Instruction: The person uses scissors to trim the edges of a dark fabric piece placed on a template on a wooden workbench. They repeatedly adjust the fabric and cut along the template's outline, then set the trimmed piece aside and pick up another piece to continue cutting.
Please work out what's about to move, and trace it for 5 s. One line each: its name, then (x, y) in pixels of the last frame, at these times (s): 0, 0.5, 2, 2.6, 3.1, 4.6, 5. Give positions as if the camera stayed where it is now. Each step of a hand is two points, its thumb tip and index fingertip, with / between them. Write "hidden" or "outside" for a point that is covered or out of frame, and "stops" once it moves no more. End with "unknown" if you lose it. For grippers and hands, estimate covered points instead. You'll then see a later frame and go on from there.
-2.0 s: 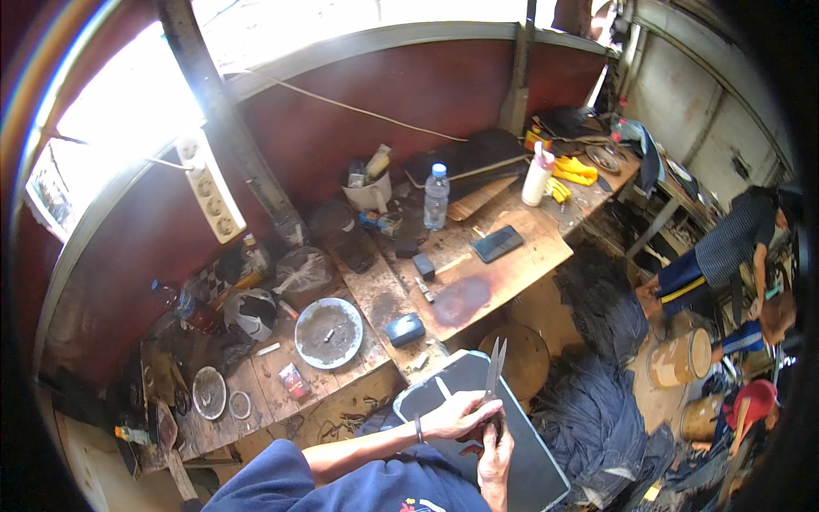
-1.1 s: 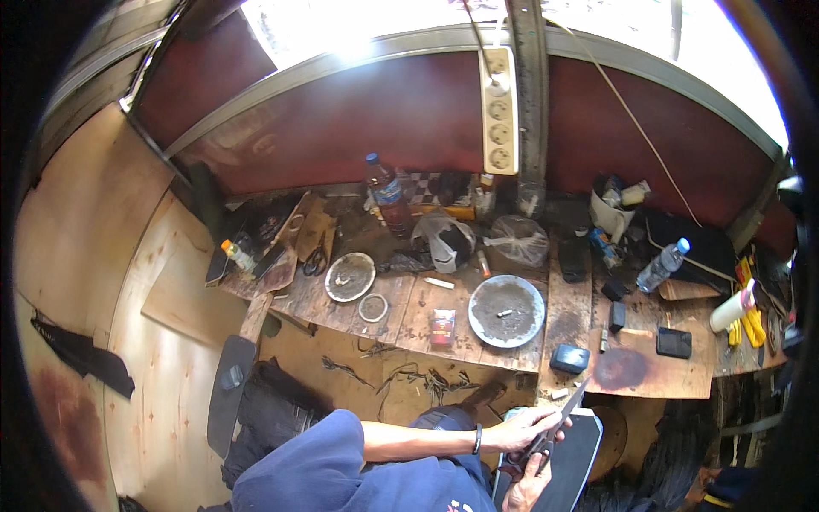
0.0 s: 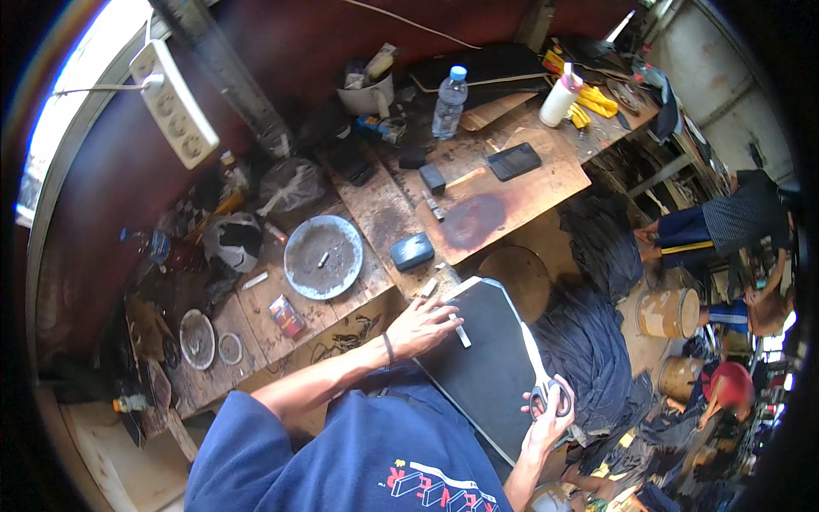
metal scissors with dark handles: (541, 376) (544, 383) (524, 359) (482, 348) (475, 328) (470, 307) (478, 309)
white cigarette: (462, 335) (441, 209) (341, 209) stops
left hand: (443, 336)/(461, 320) (419, 223)/(421, 212) (437, 226)/(447, 224) (426, 268)/(428, 261) (439, 318)/(443, 310) (445, 310)/(445, 306) (446, 309)/(446, 304)
right hand: (558, 386)/(558, 376) (559, 399)/(561, 390) (536, 369)/(539, 363) (491, 355)/(497, 348) (482, 327)/(487, 321) (475, 309)/(479, 306) (482, 309)/(483, 314)

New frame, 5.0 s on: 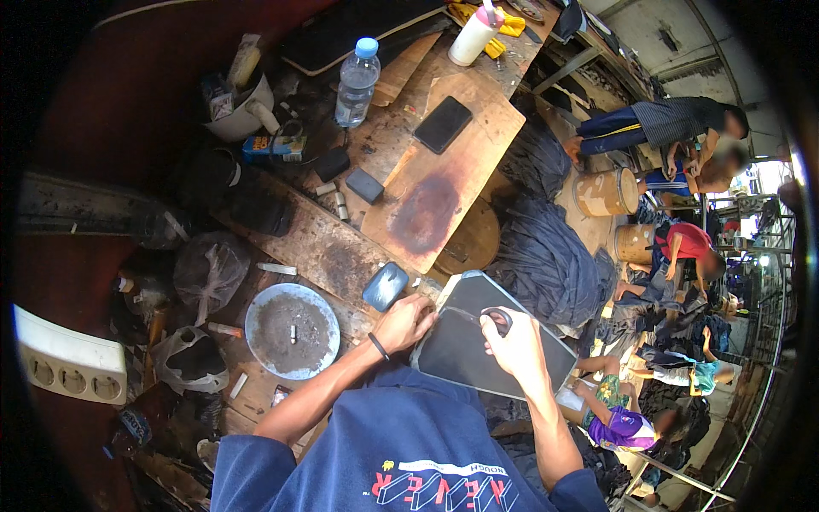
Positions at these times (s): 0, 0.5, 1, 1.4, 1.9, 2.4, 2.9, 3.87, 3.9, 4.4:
metal scissors with dark handles: (479, 319) (477, 318) (470, 320) (485, 324) (463, 307) (473, 270) (497, 270) (470, 319) (469, 318) (468, 304)
left hand: (435, 316)/(431, 308) (436, 314)/(431, 309) (436, 315)/(430, 310) (442, 325)/(431, 323) (471, 321)/(470, 320) (483, 283)/(476, 292) (492, 271)/(491, 290) (430, 332)/(425, 325) stops
right hand: (485, 319)/(484, 319) (485, 320)/(483, 315) (474, 327)/(472, 315) (494, 325)/(492, 322) (481, 335)/(480, 333) (508, 282)/(506, 272) (507, 266)/(486, 249) (459, 315)/(459, 317) (458, 314)/(458, 317) (456, 307)/(457, 313)

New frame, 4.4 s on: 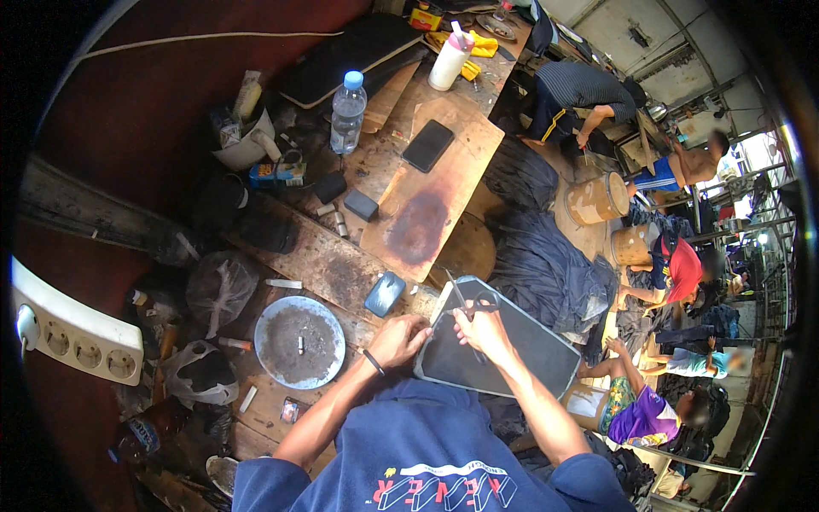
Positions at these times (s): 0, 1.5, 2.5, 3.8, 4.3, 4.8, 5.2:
metal scissors with dark handles: (466, 308) (462, 304) (439, 204) (457, 253) (427, 272) (400, 313) (409, 298)
board wrapped in wrinkled dark fabric: hidden hidden (654, 129) (654, 129) (654, 129) (593, 123) (570, 189)
left hand: (430, 333)/(427, 329) (422, 323)/(417, 318) (418, 324)/(415, 318) (442, 288)/(447, 287) (415, 304)/(418, 305) (398, 351)/(401, 351) (403, 338)/(408, 339)
right hand: (454, 312)/(456, 319) (453, 313)/(459, 317) (425, 201)/(423, 206) (454, 261)/(454, 254) (560, 182)/(558, 204) (590, 162)/(589, 163) (629, 232)/(624, 225)

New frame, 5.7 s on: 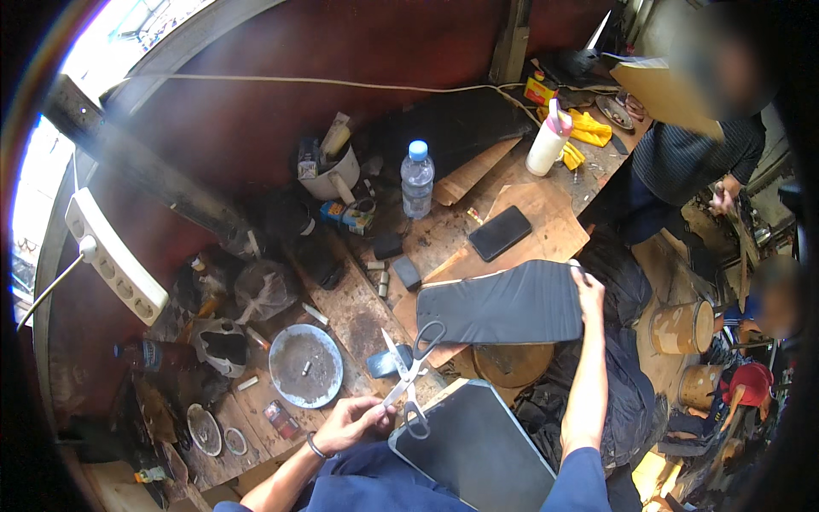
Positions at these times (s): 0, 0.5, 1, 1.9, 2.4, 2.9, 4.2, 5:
metal scissors with dark handles: (408, 378) (423, 379) (486, 421) (480, 414) (467, 408) (486, 411) stops
left hand: (383, 411)/(392, 412) (399, 406)/(407, 408) (446, 424)/(446, 423) (425, 419)/(425, 409) stops
right hand: (572, 270)/(573, 274) (562, 293)/(563, 288) (463, 424)/(461, 425) (465, 405)/(465, 413) (456, 407)/(463, 406) (470, 403)/(470, 413) (462, 402)/(465, 413) (462, 398)/(466, 409)

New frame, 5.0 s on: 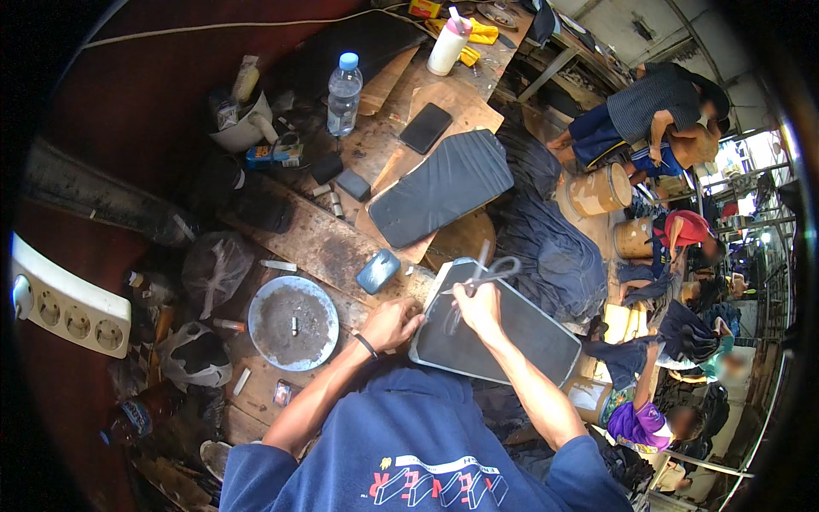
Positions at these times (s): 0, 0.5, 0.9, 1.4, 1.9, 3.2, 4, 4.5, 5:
metal scissors with dark handles: (473, 284) (475, 279) (475, 285) (456, 287) (497, 294) (470, 290) (464, 295) (477, 288) (487, 281)
left hand: (422, 318)/(417, 312) (425, 309)/(418, 301) (427, 311)/(421, 305) (432, 303)/(427, 293) (439, 299)/(437, 295) stops
right hand: (452, 285)/(459, 295) (456, 283)/(462, 295) (460, 285)/(461, 296) (445, 292)/(457, 288) (478, 288)/(478, 296) (457, 284)/(460, 302) (453, 299)/(468, 291) (461, 285)/(458, 299) (465, 289)/(475, 291)

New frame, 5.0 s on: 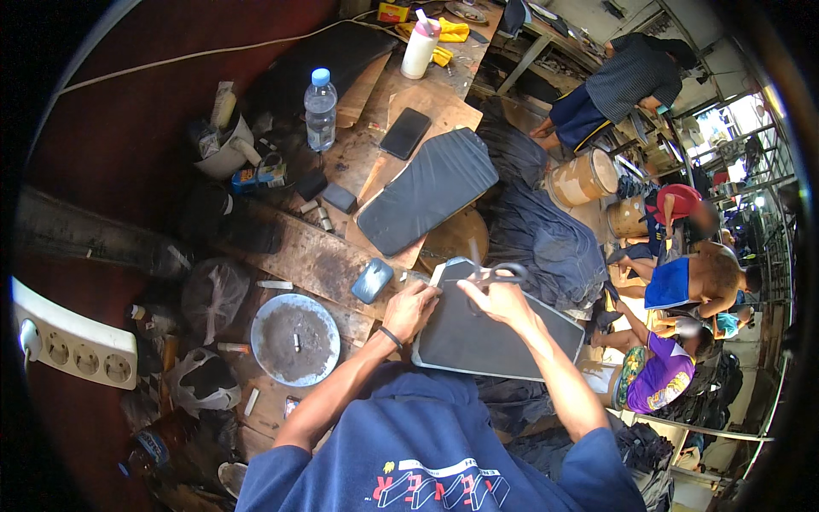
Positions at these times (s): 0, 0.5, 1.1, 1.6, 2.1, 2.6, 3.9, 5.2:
metal scissors with dark handles: (481, 279) (505, 302) (501, 316) (497, 314) (490, 318) (503, 316) (459, 335) (462, 326)
left hand: (435, 302)/(436, 292) (441, 296)/(436, 287) (433, 296)/(434, 285) (441, 300)/(427, 290) (429, 297)/(422, 288) (367, 231)/(361, 227) (428, 334)/(427, 325) (393, 333)/(389, 324)
right hand: (460, 289)/(470, 290) (485, 294)/(479, 299) (488, 302)/(479, 307) (486, 299)/(476, 304) (476, 305)/(467, 308) (493, 302)/(483, 304) (439, 326)/(438, 340) (440, 324)/(441, 331)

